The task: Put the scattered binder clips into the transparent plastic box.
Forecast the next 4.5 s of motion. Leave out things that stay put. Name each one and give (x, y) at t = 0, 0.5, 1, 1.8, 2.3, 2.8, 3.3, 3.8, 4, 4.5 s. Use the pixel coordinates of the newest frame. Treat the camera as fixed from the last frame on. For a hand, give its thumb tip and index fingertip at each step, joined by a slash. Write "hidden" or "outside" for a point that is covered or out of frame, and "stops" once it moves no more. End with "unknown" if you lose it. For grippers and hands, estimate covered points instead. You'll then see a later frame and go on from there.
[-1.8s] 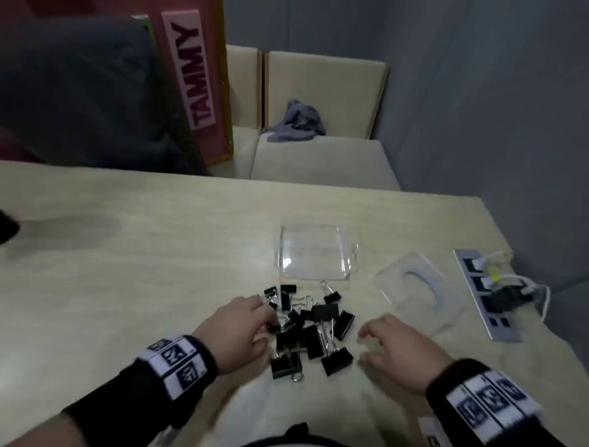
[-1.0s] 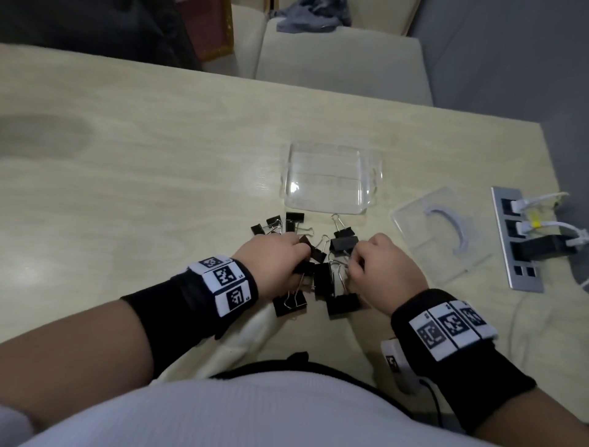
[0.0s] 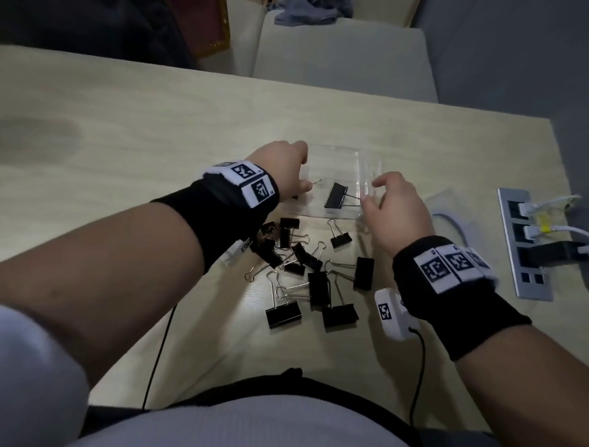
large black binder clip: (336, 195) (331, 202) (331, 202) (331, 202) (331, 202) (331, 202) (331, 202) (330, 203) (327, 202) (321, 202)
large black binder clip: (297, 193) (297, 196) (300, 196) hidden hidden (287, 185) stops
large black binder clip: (318, 288) (314, 291) (357, 188) (335, 180) (339, 190) stops
large black binder clip: (283, 314) (283, 314) (283, 314) (283, 314) (283, 314) (292, 307) (316, 200) (305, 197) stops
large black binder clip: (340, 315) (340, 315) (340, 315) (340, 315) (340, 315) (333, 305) (324, 301) (327, 306) stops
left hand: (311, 181)/(301, 159) (301, 172)/(301, 170) (299, 188)/(304, 185) (312, 180)/(312, 172) (312, 208)/(310, 199) (280, 313)/(293, 296) (326, 213)/(323, 195) (310, 173)/(306, 167) (299, 183)/(298, 173) (292, 182)/(300, 188)
right hand: (366, 194)/(371, 184) (306, 308)/(306, 275) (344, 194)/(350, 178) (337, 194)/(341, 174) (327, 228)/(335, 223) (331, 311)/(341, 291) (318, 308)/(331, 288) (360, 193)/(367, 190) (365, 203)/(361, 203) (360, 208)/(351, 205)

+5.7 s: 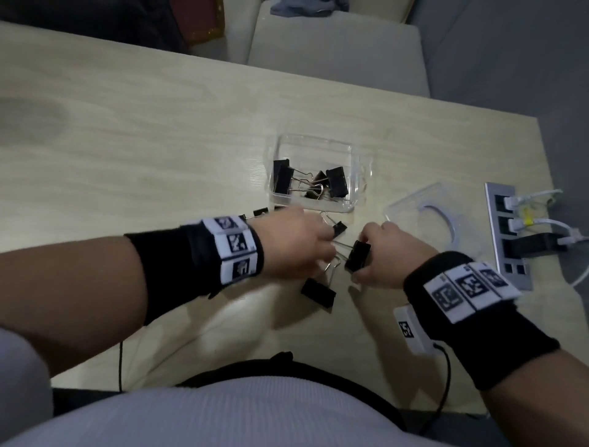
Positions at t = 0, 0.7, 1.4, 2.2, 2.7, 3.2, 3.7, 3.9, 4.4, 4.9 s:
large black binder clip: (318, 293) (324, 208) (308, 172) (317, 166) (319, 177) stops
large black binder clip: (357, 256) (395, 195) (337, 183) (338, 188) stops
small black binder clip: (338, 229) (338, 229) (338, 229) (338, 229) (338, 229) (335, 232) (333, 242) (338, 218) (333, 152) (340, 158)
small black binder clip: (262, 240) (262, 240) (262, 240) (262, 240) (262, 240) (262, 240) (272, 234) (276, 231) (295, 121) (324, 148)
left hand: (318, 265)/(327, 255) (328, 218)/(326, 201) (287, 149)/(317, 135) (296, 157)/(296, 150) (299, 179)/(301, 176) (290, 194)/(285, 190) (267, 246)/(279, 235) (272, 241)/(284, 228) (302, 131)/(294, 107) (269, 227)/(273, 223)
right hand: (352, 277)/(363, 244) (381, 208)/(397, 186) (328, 199)/(333, 160) (330, 198)/(331, 178) (329, 200)/(325, 171) (336, 238)/(328, 223) (331, 248)/(328, 238) (331, 227)/(332, 218) (331, 181)/(331, 166) (312, 260)/(315, 248)

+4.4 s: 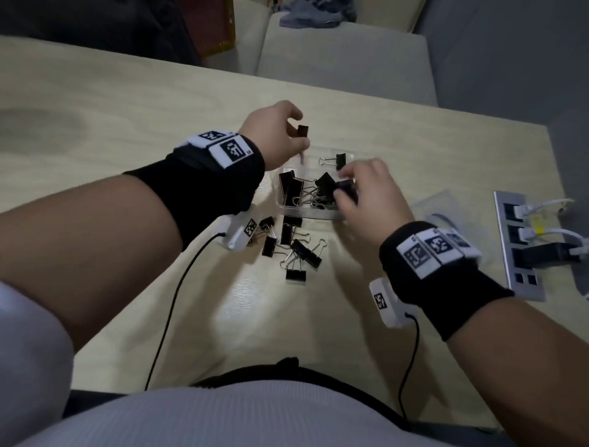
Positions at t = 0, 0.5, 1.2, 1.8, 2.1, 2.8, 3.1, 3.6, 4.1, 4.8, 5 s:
small black binder clip: (303, 131) (332, 156) stops
small black binder clip: (312, 259) (322, 263) (336, 158) (311, 152) (311, 152) hidden hidden hidden hidden hidden hidden
small black binder clip: (295, 276) (295, 276) (295, 276) (315, 276) (328, 260) (336, 158) stops
small black binder clip: (300, 249) (300, 249) (300, 249) (300, 249) (300, 249) (300, 249) (301, 262) (321, 263) (337, 157) hidden hidden
small black binder clip: (269, 246) (269, 246) hidden hidden (285, 227) (302, 155) stops
small black binder clip: (267, 224) (267, 224) (267, 224) (267, 224) (267, 224) (267, 224) (267, 224) (267, 224) (267, 224) (267, 229) (256, 197)
small black binder clip: (286, 235) (286, 235) (286, 235) (286, 235) (286, 235) (286, 235) (286, 235) (286, 235) (286, 235) (306, 254) (314, 249)
left hand: (310, 140)/(302, 117) (276, 234)/(281, 230) (274, 249)/(285, 231) (269, 252)/(279, 231) (288, 245)/(295, 221) (263, 197)/(260, 183) (248, 244)/(248, 217) (293, 184)/(288, 162) (276, 159)/(281, 153) (265, 240)/(265, 232) (263, 210)/(257, 199)
right hand: (338, 189)/(338, 174) (319, 267)/(321, 255) (328, 167)/(347, 143) (310, 277)/(315, 269) (326, 271)/(327, 260) (334, 198)/(341, 181) (298, 270)/(289, 251) (315, 266)/(319, 260) (333, 166)/(339, 156) (312, 258)/(301, 250) (314, 255)/(308, 244)

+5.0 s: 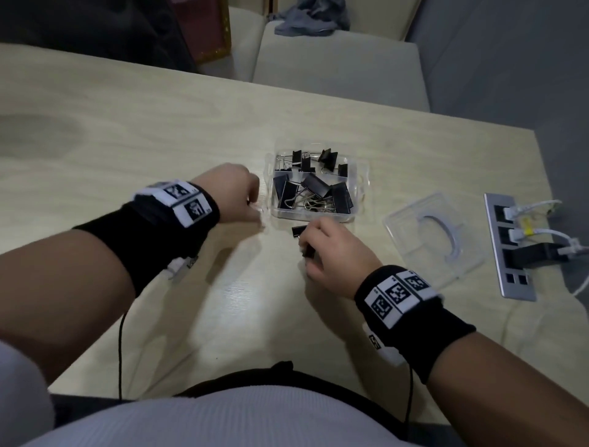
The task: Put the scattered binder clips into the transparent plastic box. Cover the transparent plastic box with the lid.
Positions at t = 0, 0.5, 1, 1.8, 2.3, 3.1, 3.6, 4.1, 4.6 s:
transparent plastic box: (315, 185) (315, 185) (314, 185) (309, 224) stops
transparent lid with handle: (433, 241) (433, 241) (433, 241) (433, 241) (433, 241) (433, 241) (434, 241) (421, 250) (413, 252)
large black binder clip: (316, 185) (316, 185) (316, 185) (316, 185) (317, 229) (312, 225) (314, 225) stops
small black binder clip: (250, 200) (297, 155) (288, 185) (288, 185) (288, 185) hidden hidden hidden hidden
small black binder clip: (308, 251) (326, 156) (327, 161) hidden hidden hidden hidden hidden hidden
small black binder clip: (299, 230) (299, 230) (313, 239) (345, 205) (344, 210) stops
left hand: (258, 213)/(252, 202) (291, 147)/(288, 127) (285, 200)/(278, 154) (278, 238)/(277, 185) (306, 236)/(322, 208) (299, 234)/(315, 202) (293, 214)/(301, 212) (297, 234)/(304, 215) (305, 228)/(313, 211)
right hand: (308, 257)/(303, 246) (331, 156)/(341, 141) (312, 261)/(306, 252) (340, 204)/(341, 189) (357, 222)/(348, 211) (345, 226)/(344, 218) (384, 246)/(421, 225) (382, 253)/(406, 236) (376, 266)/(430, 228)

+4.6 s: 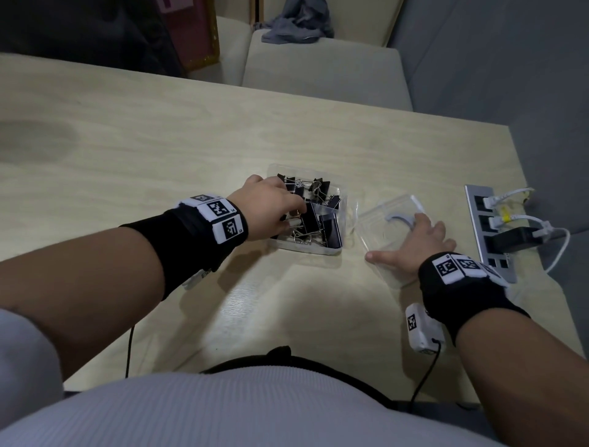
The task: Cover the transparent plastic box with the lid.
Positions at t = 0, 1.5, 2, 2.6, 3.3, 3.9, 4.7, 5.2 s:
transparent lid with handle: (400, 240) (305, 201) stops
left hand: (297, 220)/(305, 205) (282, 179)/(273, 184) (269, 190)/(264, 172) (255, 189)/(249, 202) (264, 192)/(253, 210) (259, 193)/(255, 203) (312, 232)/(326, 190) (312, 232)/(326, 191)
right hand: (366, 255)/(416, 218) (303, 251)/(322, 191) (354, 206)/(354, 203) (349, 199)/(347, 201) (344, 198)/(352, 199) (350, 198)/(355, 199) (342, 199)/(350, 201) (346, 203)/(350, 201)

